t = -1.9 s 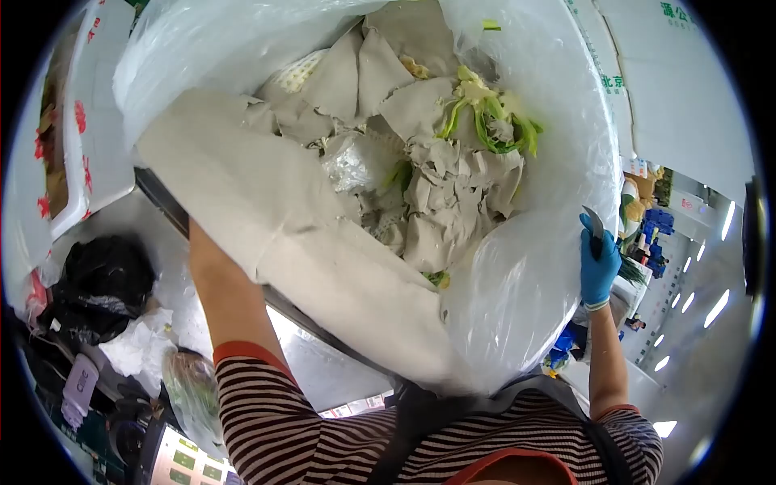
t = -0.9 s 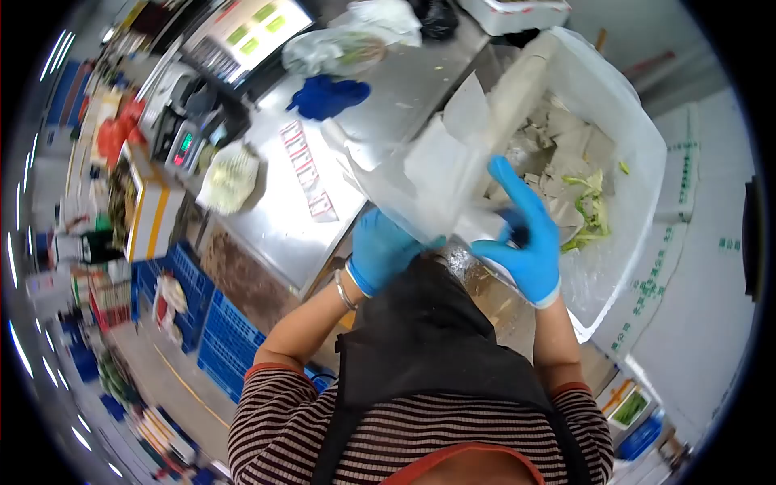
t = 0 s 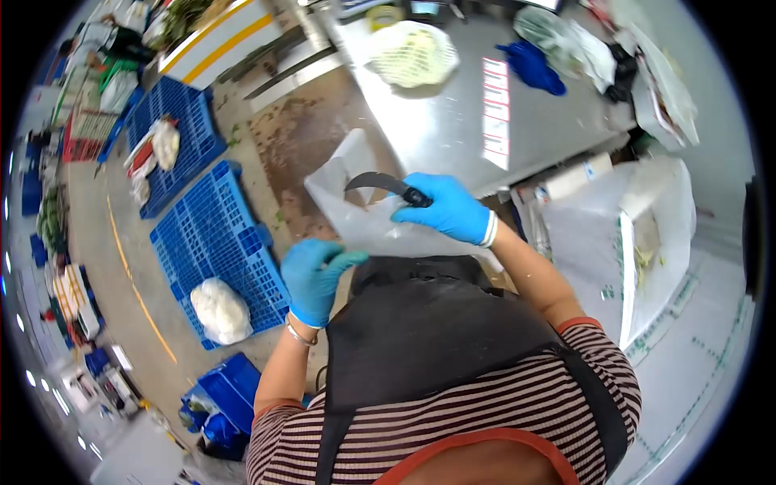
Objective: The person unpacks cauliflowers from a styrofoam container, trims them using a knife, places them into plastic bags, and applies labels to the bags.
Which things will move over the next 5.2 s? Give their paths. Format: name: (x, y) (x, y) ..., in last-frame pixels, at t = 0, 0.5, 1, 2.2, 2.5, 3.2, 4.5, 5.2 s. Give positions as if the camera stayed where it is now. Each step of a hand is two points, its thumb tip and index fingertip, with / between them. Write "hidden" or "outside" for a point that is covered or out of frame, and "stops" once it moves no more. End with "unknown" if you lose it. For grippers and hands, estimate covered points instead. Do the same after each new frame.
curved knife: (390, 186) (295, 62) (366, 116) (438, 44) hidden hidden (366, 13) (261, 106)
clear plastic bag: (370, 206) (261, 136) (277, 159) (254, 163) (238, 157) (268, 180) (202, 226) (199, 153)
cauliflower in foam net: (410, 55) (410, 55) (410, 55) (411, 58) (428, 86) (286, 146) (236, 178) (254, 124)
left hand: (365, 262)/(339, 255) (226, 185)/(228, 180) (236, 252)/(238, 244) (221, 175)/(227, 165) (210, 185)/(222, 177) (251, 263)/(270, 248) (104, 288)/(105, 275) (104, 163)/(113, 149)
right hand: (397, 216)/(403, 199) (296, 88)/(294, 69) (355, 112)/(352, 112) (427, 54)/(435, 46) (439, 93)/(436, 95) (303, 144)/(300, 137) (367, 19)/(365, 14) (271, 112)/(259, 84)

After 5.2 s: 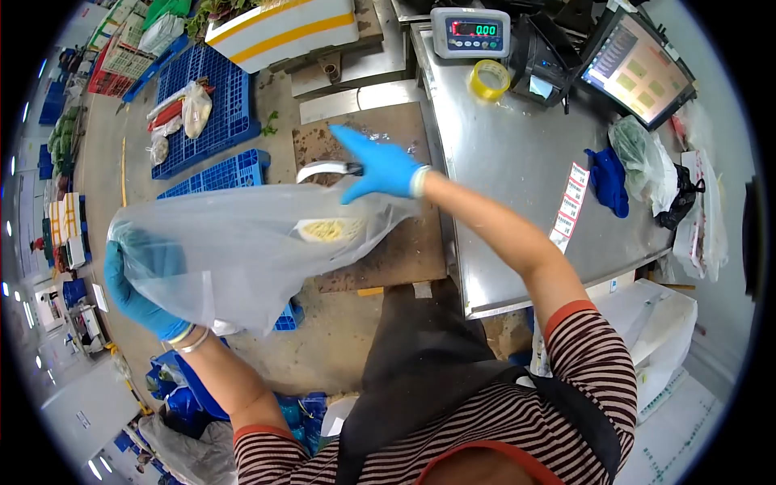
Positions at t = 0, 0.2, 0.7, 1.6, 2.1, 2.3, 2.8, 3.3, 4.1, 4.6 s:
curved knife: (332, 169) (338, 134) (509, 315) (611, 456) (594, 459) stops
clear plastic bag: (249, 249) (263, 256) (361, 243) (386, 247) stops
cauliflower in foam net: (330, 224) (343, 203) (380, 218) stops
cauliflower in foam net: hidden hidden hidden hidden hidden hidden hidden (611, 352) (597, 341) (617, 357)
left hand: (106, 251)/(118, 226) (146, 310)/(145, 286) (364, 334)/(356, 331) (636, 404)/(641, 397) (608, 372)/(618, 355) (597, 377)/(601, 372) (624, 356)/(616, 350) (578, 402)/(571, 401) (599, 341)/(605, 334) (617, 358)/(619, 354)
right hand: (344, 184)/(336, 135) (336, 139)/(337, 134) (403, 192)/(406, 185) (615, 448)/(618, 440) (599, 450)/(603, 443) stops

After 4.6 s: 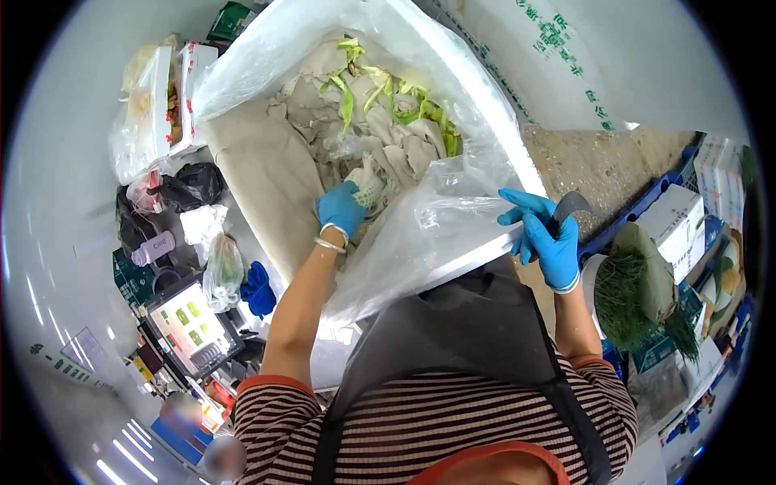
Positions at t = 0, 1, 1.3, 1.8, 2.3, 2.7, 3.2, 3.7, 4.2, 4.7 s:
curved knife: (563, 212) (547, 207) (526, 211) (462, 128) (380, 110) (393, 182) hidden hidden hidden (397, 412)
clear plastic bag: (386, 397) (386, 397) (386, 397) (386, 397) (386, 397) (386, 397) (386, 397) (386, 397) (392, 415) (379, 403)
cauliflower in foam net: (364, 186) (379, 107) (356, 125) (311, 140) (309, 206) (288, 278) (340, 400) (398, 440) (367, 430) (352, 435)
left hand: (361, 205)/(356, 193) (420, 147)/(371, 107) (376, 122)/(354, 105) (312, 185)/(318, 137) (364, 214)/(348, 176) (315, 280)/(300, 249) (351, 411)/(337, 385) (421, 407)/(407, 420) (399, 437)/(396, 431) (364, 446)/(357, 453)
right hand: (529, 213)/(511, 198) (521, 209)/(505, 196) (500, 210)/(488, 197) (428, 124)/(420, 96) (350, 132)/(358, 110) (342, 157)/(327, 144) (353, 308)/(344, 299) (388, 409)/(393, 404) (372, 412)/(375, 412) (389, 419)/(392, 410)

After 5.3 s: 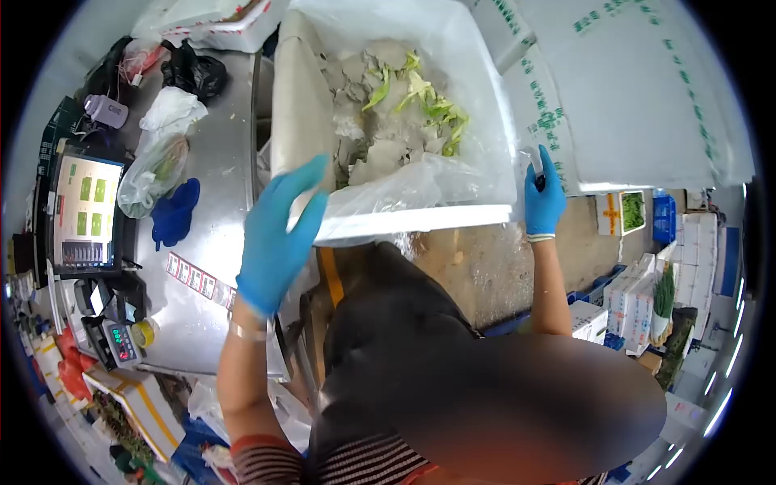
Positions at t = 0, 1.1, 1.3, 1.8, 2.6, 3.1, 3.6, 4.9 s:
curved knife: (538, 176) (533, 173) (533, 171) (530, 167) (550, 135) (426, 59) (402, 53) hidden
cauliflower in foam net: hidden hidden hidden (396, 158) (403, 109) (409, 92) (390, 78) (396, 73)
crumpled gray packing paper: (394, 139) (404, 146) (425, 136) stops
left hand: (321, 198)/(320, 163) (369, 166)/(365, 166) (368, 178)/(366, 173) (393, 172)/(386, 162) (396, 137)/(376, 131) (406, 93)/(385, 75) (373, 68)/(362, 61) (411, 70)/(370, 48)
right hand: (532, 169)/(542, 149) (520, 174)/(523, 150) (520, 165)/(521, 156) (521, 166)/(522, 150) (538, 133)/(547, 110) (426, 68)/(432, 74) (404, 63)/(406, 64) (418, 56)/(419, 56)

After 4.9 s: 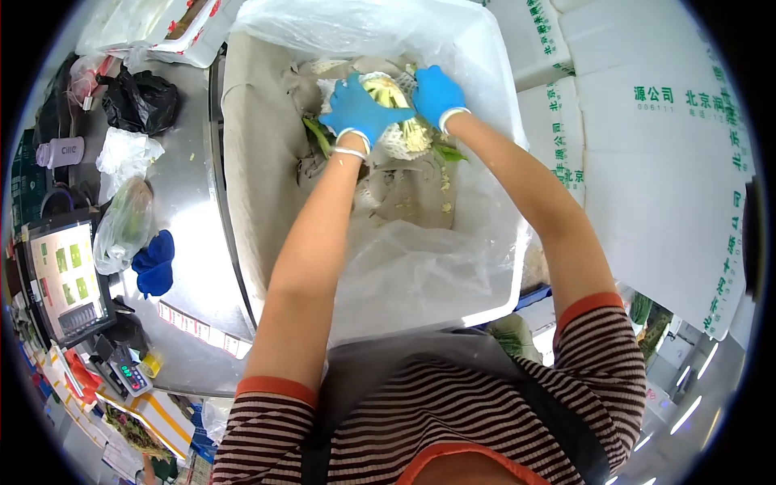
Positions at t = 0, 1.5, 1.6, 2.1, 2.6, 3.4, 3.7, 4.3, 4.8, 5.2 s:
curved knife: hidden (416, 79) (437, 77) (406, 102) (416, 140) (439, 242) (347, 361) (288, 428) (268, 429) (377, 371)
clear plastic bag: (216, 420) (216, 420) (216, 420) (216, 420) (216, 420) (216, 420) (216, 420) (253, 442) (254, 435) outside
cauliflower in foam net: (388, 115) (385, 133) (381, 141) (387, 174) (386, 208) (293, 263) (294, 391) (279, 440) (267, 444) hidden
left hand: (409, 115)/(354, 72) (370, 147)/(361, 97) (366, 156)/(373, 113) (383, 191)/(367, 154) (342, 203)/(373, 177) unknown
right hand: (419, 85)/(420, 82) (418, 90)/(424, 91) (424, 89)/(431, 88) (406, 108)/(406, 99) (480, 51)/(480, 45) (391, 250)/(352, 206) (351, 303)/(310, 302) (271, 435)/(278, 430) (275, 435)/(269, 422) (356, 375)/(353, 346)

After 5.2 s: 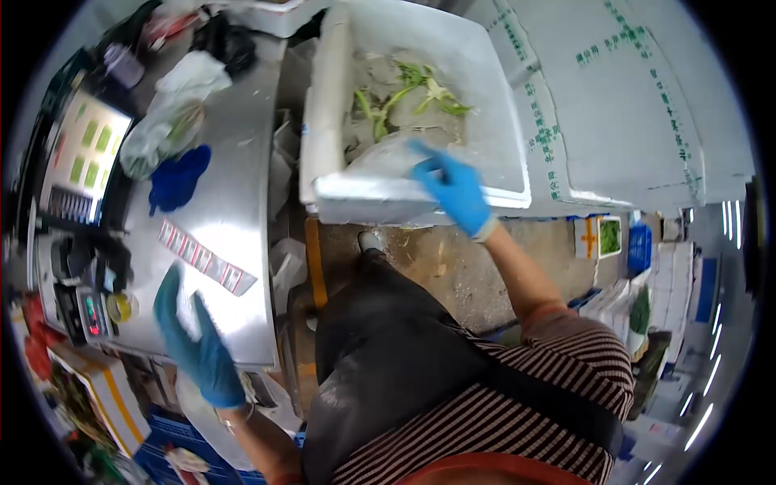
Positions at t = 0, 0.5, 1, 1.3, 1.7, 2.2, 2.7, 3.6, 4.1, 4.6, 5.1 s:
curved knife: (436, 173) (534, 175) (537, 156) (480, 168) (518, 228) (584, 170) (513, 159) (507, 154) (526, 127) (471, 138) (488, 82)
cauliflower in foam net: hidden hidden hidden hidden hidden hidden hidden (396, 143) (449, 97) (442, 102) (435, 111)
translucent plastic box liner: (394, 167) (394, 167) (394, 167) (458, 173) (452, 204) (433, 181) stops
crumpled gray packing paper: (412, 115) (437, 121) (427, 143) stops
left hand: (195, 298)/(174, 271) (458, 148)/(463, 150) (376, 130)/(370, 115) (451, 177)/(432, 168) (384, 237)/(404, 222) (407, 146)/(398, 144) (411, 151)/(402, 136) (403, 138)/(394, 128) (429, 92)/(421, 85) (437, 119)/(461, 93) (398, 116)/(375, 107)
right hand: (417, 174)/(417, 147) (526, 175)/(534, 152) (524, 152)/(524, 123) (501, 183)/(489, 168) (517, 227)/(514, 215) (568, 161)/(563, 153) (516, 165)/(521, 131) (516, 167)/(514, 124) (519, 111)/(503, 115) (460, 112)/(457, 117) (466, 112)/(448, 76)

